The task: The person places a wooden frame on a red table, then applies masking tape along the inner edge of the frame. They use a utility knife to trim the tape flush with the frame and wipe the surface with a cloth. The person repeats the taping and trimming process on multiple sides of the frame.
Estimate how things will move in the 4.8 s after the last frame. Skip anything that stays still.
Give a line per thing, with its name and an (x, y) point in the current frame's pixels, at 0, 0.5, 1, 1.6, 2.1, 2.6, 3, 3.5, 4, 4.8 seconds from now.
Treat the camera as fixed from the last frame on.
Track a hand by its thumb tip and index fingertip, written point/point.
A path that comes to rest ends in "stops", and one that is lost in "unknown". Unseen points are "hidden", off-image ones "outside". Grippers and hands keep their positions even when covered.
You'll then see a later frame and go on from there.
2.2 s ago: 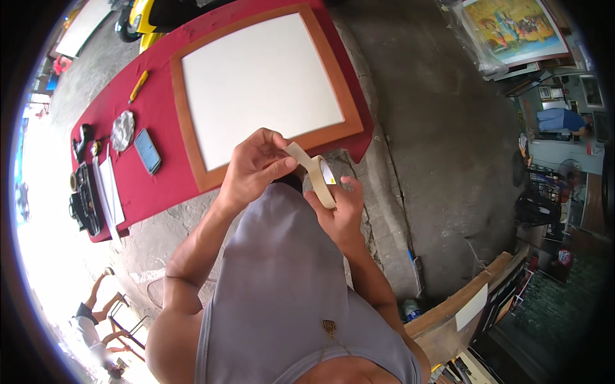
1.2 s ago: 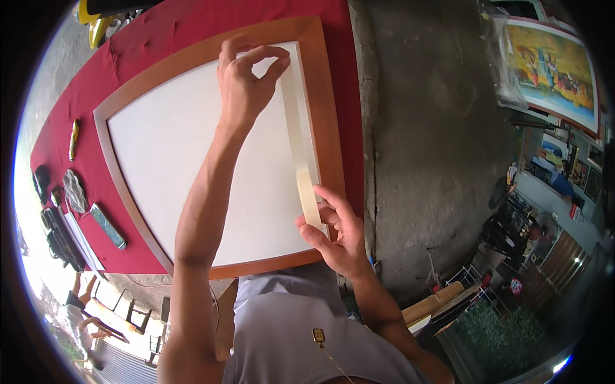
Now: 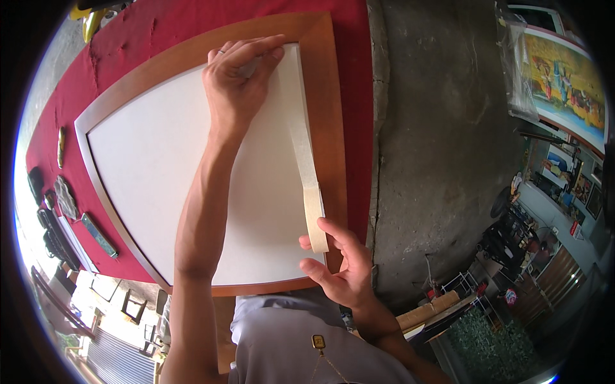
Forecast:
roll of masking tape: (315, 219) (314, 219) (314, 214) (317, 210) (295, 236) (266, 295) (267, 290) (308, 237) (317, 214) (319, 217)
left hand: (279, 52)/(279, 39) (278, 54)/(279, 42) (287, 52)/(289, 36) (285, 40)/(285, 31) (187, 58)/(178, 41) (182, 268)/(180, 267) (171, 268)/(162, 268) (267, 53)/(257, 37) (285, 43)/(280, 31) (287, 46)/(283, 36)
right hand: (299, 262)/(317, 217) (299, 261)/(313, 219) (300, 253)/(313, 213) (310, 244)/(324, 205) (323, 248)/(333, 217) (287, 309)/(275, 296) (283, 308)/(270, 298) (298, 275)/(309, 237) (303, 257)/(318, 212) (302, 262)/(320, 219)

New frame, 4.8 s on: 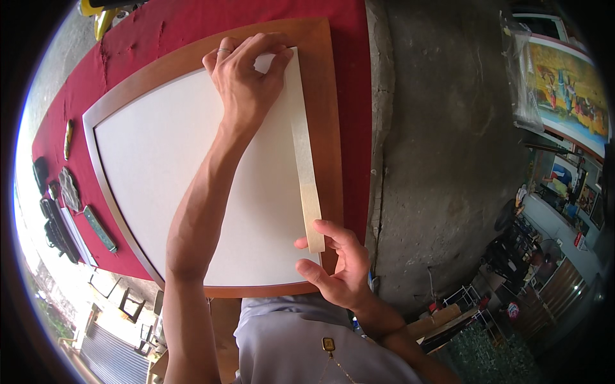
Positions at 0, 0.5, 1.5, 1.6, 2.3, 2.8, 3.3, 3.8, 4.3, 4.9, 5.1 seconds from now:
roll of masking tape: (312, 219) (309, 217) (307, 218) (307, 218) (306, 217) (307, 216) (306, 216) (310, 283) (320, 315) (323, 307) (324, 306)
right hand: (295, 265)/(313, 222) (291, 264)/(310, 222) (289, 263)/(306, 221) (289, 263)/(306, 221) (289, 262)/(306, 220) (289, 259)/(307, 218) (287, 258)/(304, 218) (295, 313)/(295, 290) (311, 327)/(308, 311) (318, 312)/(314, 299) (318, 310)/(314, 298)

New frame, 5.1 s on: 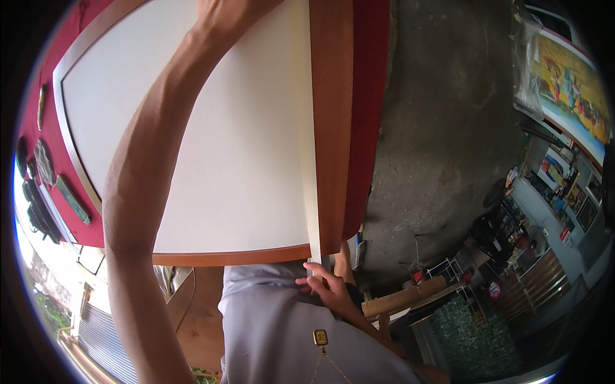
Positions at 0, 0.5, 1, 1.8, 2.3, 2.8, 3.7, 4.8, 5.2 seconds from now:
left hand: outside outside (297, 13)/outside (294, 11)/outside (298, 24)/(294, 0) (296, 44)/(292, 6) (298, 41)/(302, 13) (300, 100)/(299, 59) (296, 98)/(294, 62)

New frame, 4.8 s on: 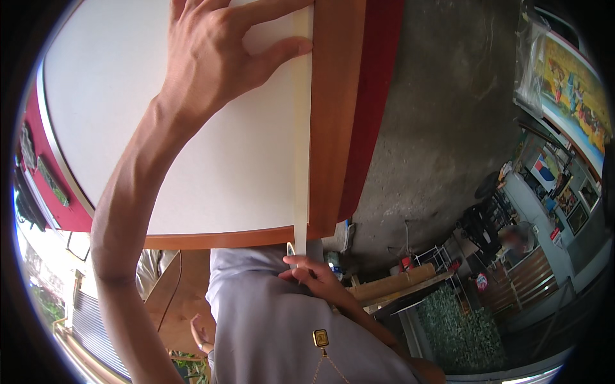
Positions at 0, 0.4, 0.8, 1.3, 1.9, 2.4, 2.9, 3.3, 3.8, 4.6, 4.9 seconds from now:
left hand: (294, 53)/(296, 6) (289, 51)/(290, 9) (287, 50)/(289, 9) (294, 49)/(292, 7) (292, 48)/(291, 21) (288, 106)/(285, 41) (283, 103)/(288, 34) (291, 106)/(299, 53) (291, 107)/(294, 81) (296, 160)/(303, 101) (292, 179)/(306, 92)
right hand: (295, 269)/(284, 258) (296, 264)/(285, 254) (296, 261)/(284, 251) (297, 261)/(286, 252) (298, 259)/(286, 251) (298, 261)/(287, 251) (300, 262)/(288, 253) (298, 260)/(286, 251) (299, 259)/(287, 249) (300, 256)/(288, 247) (299, 250)/(287, 240)

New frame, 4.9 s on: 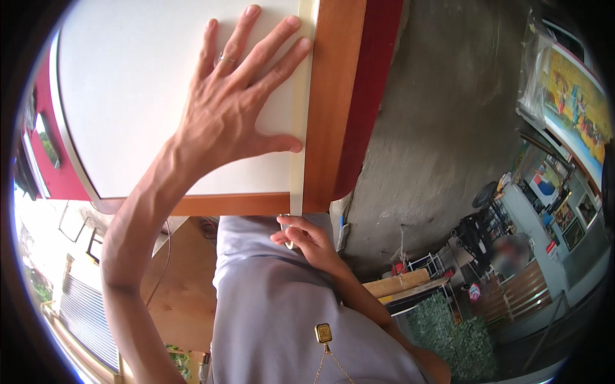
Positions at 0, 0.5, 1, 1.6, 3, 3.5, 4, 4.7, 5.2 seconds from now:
yellow utility knife: hidden hidden hidden hidden hidden (305, 197) (324, 197) (315, 206) (310, 210)
left hand: (287, 143)/(309, 45) (289, 137)/(290, 110) (283, 179)/(297, 108) (309, 187)/(261, 146) (223, 196)/(189, 175) (304, 203)/(252, 194) (305, 194)/(274, 159) (300, 191)/(296, 160) (301, 185)/(294, 159)
right hand: (289, 231)/(278, 219) (289, 223)/(276, 211) (292, 218)/(279, 205) (328, 247)/(311, 219) unknown

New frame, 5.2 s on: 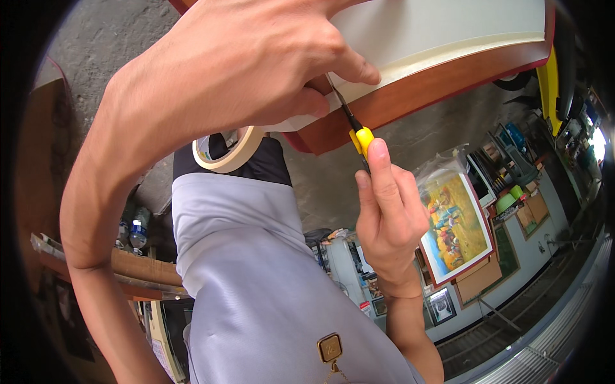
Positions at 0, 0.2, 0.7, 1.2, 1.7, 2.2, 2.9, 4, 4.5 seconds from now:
roll of masking tape: (227, 147) (227, 147) (227, 147) (227, 147) (227, 147) (227, 147) hidden (255, 222) (385, 272)
yellow utility knife: (361, 137) (359, 137) (358, 137) (359, 141) (363, 146) (439, 188) hidden hidden hidden
left hand: (321, 99)/(373, 68) (322, 95)/(372, 65) (332, 97)/(374, 64) (330, 91)/(372, 60) unknown
right hand: (364, 179)/(373, 139) (366, 179)/(372, 140) (365, 175)/(372, 136) (364, 176)/(371, 140) (367, 179)/(373, 149) (414, 184)/(444, 160) (337, 67)/(361, 84) (256, 202)/(265, 188) (304, 294)/(363, 244)

